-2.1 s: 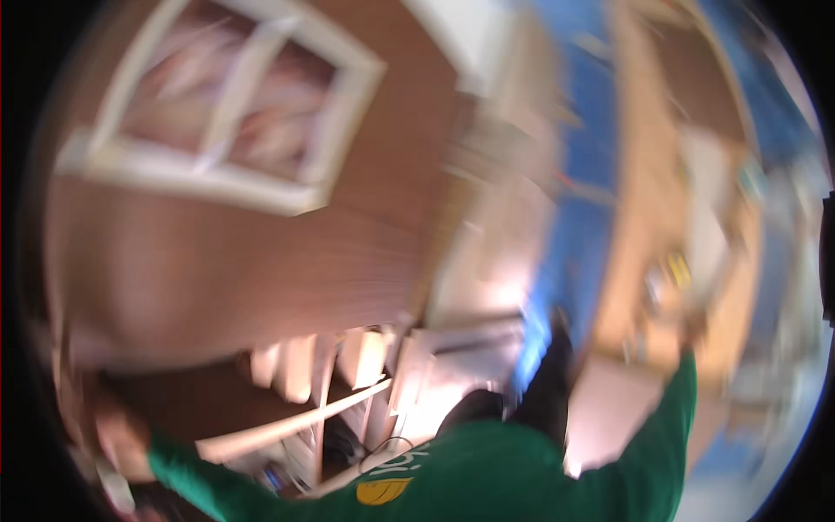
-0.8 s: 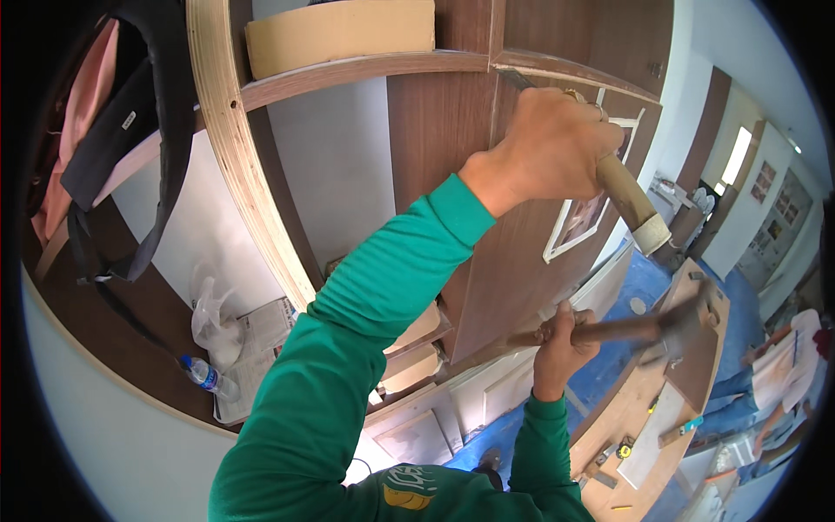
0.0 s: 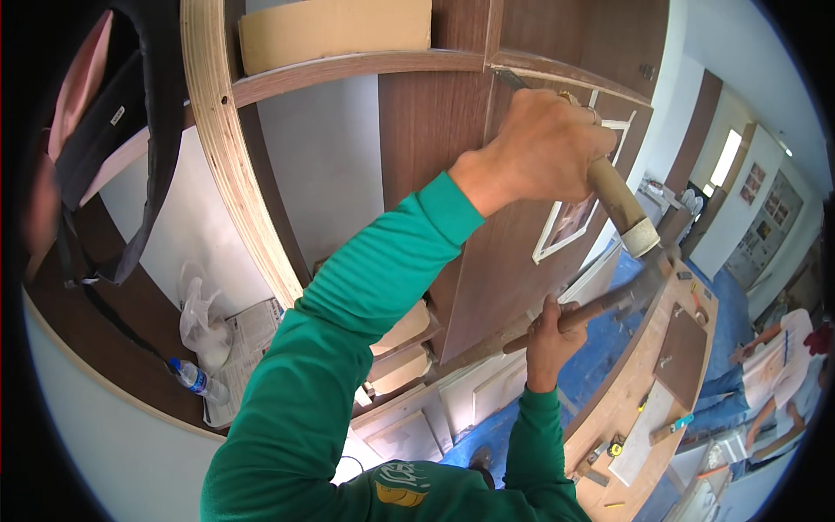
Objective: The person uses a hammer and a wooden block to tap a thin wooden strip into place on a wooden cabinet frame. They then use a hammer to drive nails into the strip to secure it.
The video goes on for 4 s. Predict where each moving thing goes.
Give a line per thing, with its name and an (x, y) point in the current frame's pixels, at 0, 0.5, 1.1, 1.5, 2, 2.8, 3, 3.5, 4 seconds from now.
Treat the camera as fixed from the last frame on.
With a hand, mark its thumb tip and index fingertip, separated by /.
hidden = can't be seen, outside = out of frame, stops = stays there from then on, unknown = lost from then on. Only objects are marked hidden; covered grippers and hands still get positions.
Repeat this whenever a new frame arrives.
wood-handled chisel with white cap: (600, 175) (597, 170) (642, 281) (604, 312) (583, 328) (568, 350) (566, 353) (559, 360) (549, 367)
claw hammer with wooden handle: (596, 308) (591, 299) (634, 357) (667, 338) (636, 328) (609, 336) (607, 337) (599, 341) (597, 351)
left hand: (586, 164)/(582, 154) (580, 164)/(579, 154) (618, 278)/(620, 255) (578, 333)/(585, 300) (469, 58)/(468, 49) (477, 65)/(497, 61) (484, 65)/(493, 60) (494, 57)/(493, 51) (481, 28)/(470, 17)
right hand: (552, 297)/(551, 320) (544, 297)/(543, 317) (601, 329)/(607, 298) (610, 319)/(610, 298) (588, 328)/(590, 314) (568, 354)/(571, 337) (567, 356)/(570, 339) (559, 363)/(563, 346) (552, 365)/(556, 350)

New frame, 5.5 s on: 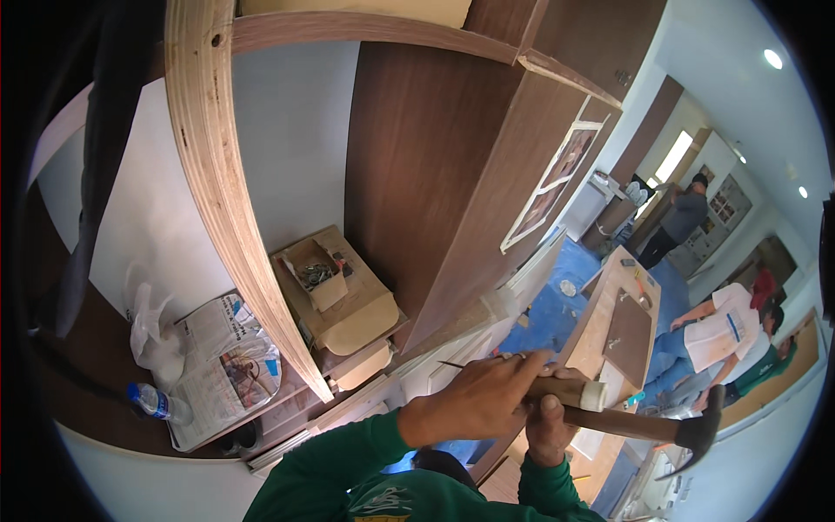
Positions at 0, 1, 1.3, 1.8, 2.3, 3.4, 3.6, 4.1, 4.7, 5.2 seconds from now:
wood-handled chisel with white cap: (541, 388) (643, 195) (643, 192) (648, 192) (640, 190) (630, 193) (627, 190) (627, 193) (625, 189) (622, 185)
claw hammer with wooden handle: (633, 425) (644, 421) (642, 412) (640, 411) (638, 387) (610, 334) (621, 345) (618, 333) (607, 312) (624, 332)
left hand: (533, 402)/(550, 355) (659, 186)/(647, 171) (661, 183)/(645, 169) (664, 184)/(648, 169) (642, 183)/(648, 172) (643, 182)/(641, 176) (644, 182)/(637, 174) (631, 181)/(644, 175) (629, 177)/(640, 171) (625, 176)/(637, 170)
right hand: (548, 403)/(561, 370) (620, 402)/(597, 398) (618, 395)/(594, 392) (615, 393)/(593, 388) (607, 362)/(593, 375) (570, 306)/(561, 320) (577, 310)/(565, 324) (576, 296)/(570, 316) (578, 294)/(570, 308) (580, 298)/(576, 312)

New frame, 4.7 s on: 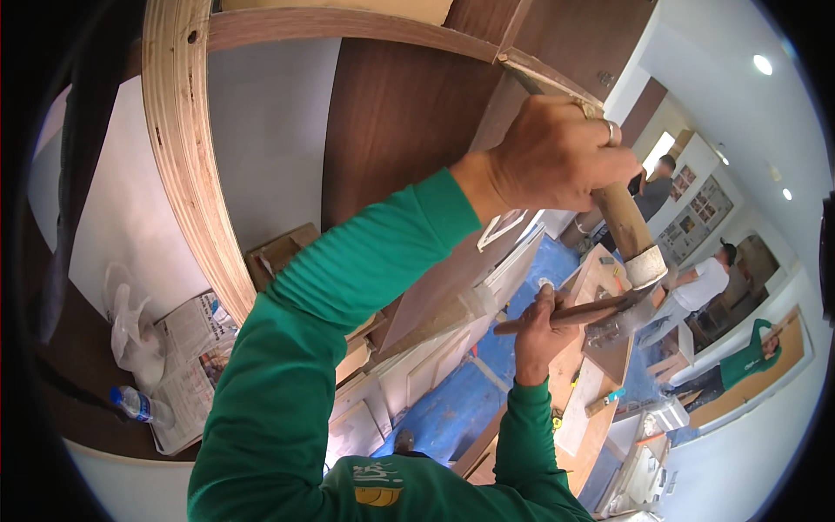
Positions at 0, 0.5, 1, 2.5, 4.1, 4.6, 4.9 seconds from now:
wood-handled chisel with white cap: (605, 191) (602, 187) (602, 185) (646, 130) (597, 177) (597, 178) (627, 139)
claw hammer with wooden handle: (586, 312) (604, 331) (581, 303) (608, 347) (596, 317) (588, 308) (582, 338)
left hand: (609, 179)/(621, 173) (606, 178)/(618, 172) (609, 179)/(617, 169) (633, 133)/(621, 128) (590, 162)/(595, 158) (590, 167)/(592, 159) (610, 142)/(607, 132)
right hand: (556, 294)/(548, 308) (559, 298)/(555, 312) (539, 286)/(536, 299) (569, 322)/(564, 333) (559, 283)/(548, 293) (550, 283)/(542, 295) (545, 316)/(539, 326)

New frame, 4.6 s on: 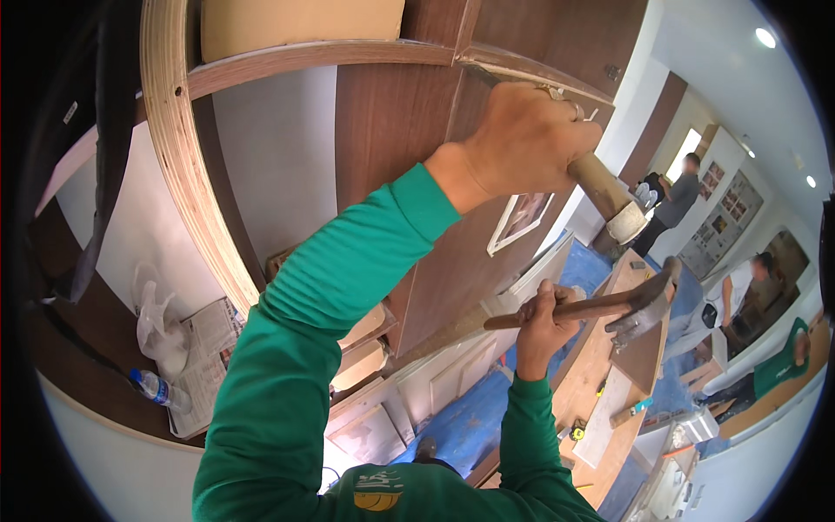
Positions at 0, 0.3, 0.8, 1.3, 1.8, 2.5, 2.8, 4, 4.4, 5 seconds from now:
wood-handled chisel with white cap: (581, 166) (608, 121) (549, 237) (612, 195) (576, 174) (566, 166) (567, 165) (557, 160) (559, 159) (557, 166)
claw hammer with wooden handle: (591, 308) (587, 341) (577, 386) (506, 348) (531, 357) (557, 355) (570, 348) (576, 293) (578, 289) (578, 298)
left hand: (573, 155)/(572, 146) (590, 126)/(584, 116) (551, 235)/(542, 225) (594, 187)/(612, 173) (575, 176)/(582, 165) (578, 154)/(566, 149) (573, 160)/(569, 153) (562, 154)/(562, 148) (559, 155)/(561, 146) (555, 162)/(559, 152)
right hand: (549, 282)/(543, 294) (547, 317)/(542, 328) (538, 359)/(540, 343) (479, 350)/(478, 354) (505, 356)/(508, 367) (519, 352)/(523, 360) (532, 342)/(534, 349) (528, 274)/(527, 282) (533, 268)/(533, 279) (534, 281)/(535, 297)

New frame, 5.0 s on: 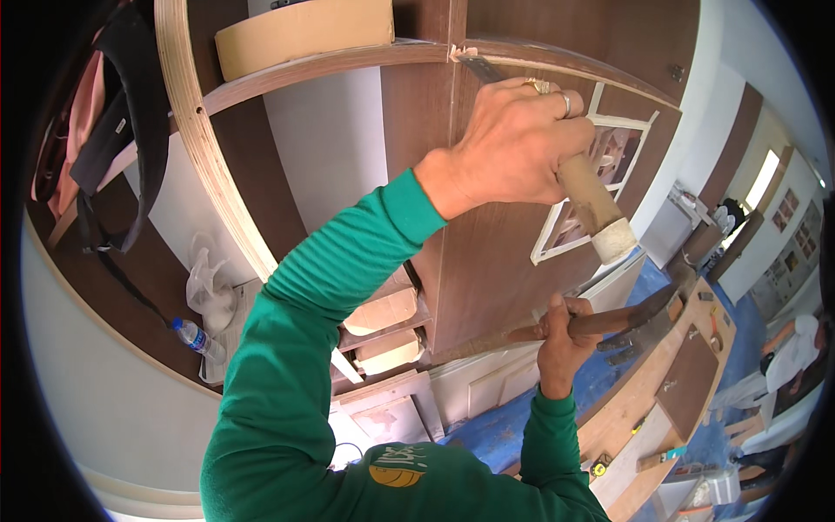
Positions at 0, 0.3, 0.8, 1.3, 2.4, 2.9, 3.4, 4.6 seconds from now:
wood-handled chisel with white cap: (569, 166) (584, 150) (570, 155) (542, 174) (460, 44) (467, 35) (618, 234) (566, 183)
claw hammer with wooden handle: (603, 322) (626, 345) (586, 302) (595, 370) (515, 380) (497, 404) (545, 420) (549, 414)
left hand: (570, 161)/(569, 149) (577, 148)/(580, 136) (570, 154)/(567, 142) (523, 164)/(521, 138) (445, 61)/(438, 44) (438, 47)/(432, 41) (609, 218)/(620, 215) (585, 175)/(595, 162)
right hand: (557, 296)/(556, 313) (571, 291)/(568, 299) (548, 283)/(551, 292) (561, 345)/(561, 355) (494, 373)/(494, 381) (478, 399)/(477, 408) (516, 404)/(514, 414) (510, 399)/(513, 408)

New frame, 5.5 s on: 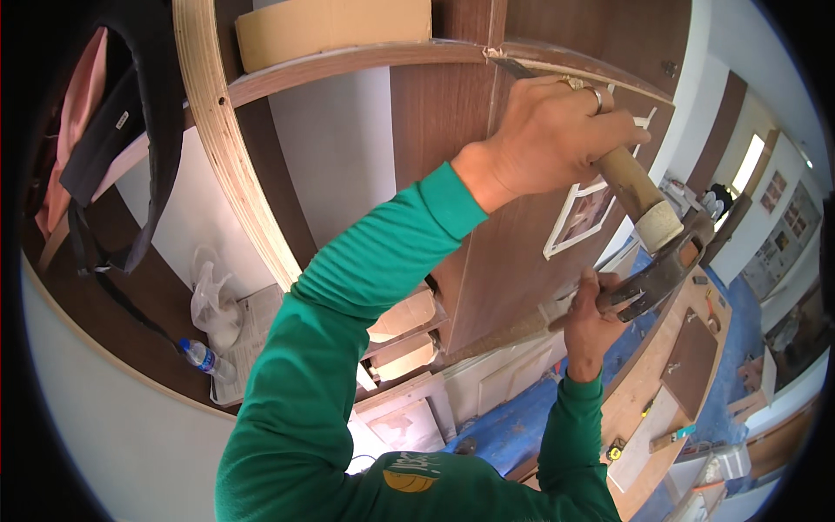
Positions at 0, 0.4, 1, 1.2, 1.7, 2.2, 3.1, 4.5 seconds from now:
wood-handled chisel with white cap: (607, 157) (601, 166) (637, 214) (454, 53) (464, 40) (445, 57) (497, 243) hidden
claw hammer with wooden handle: (624, 294) (630, 321) (596, 371) (559, 389) (521, 379) (524, 368) (533, 378) (452, 487)
left hand: (625, 160)/(619, 137) (613, 166)/(611, 143) (608, 194)/(626, 180) (469, 75)/(455, 61) (466, 51)/(455, 38) (469, 68)/(450, 49) (502, 257)/(516, 227) unknown
right hand: (588, 273)/(587, 284) (583, 281)/(578, 296) (564, 351)/(563, 360) (540, 385)/(539, 394) (506, 380)/(509, 386) (510, 373)/(514, 381) (521, 385)/(527, 392) (454, 498)/(466, 509)

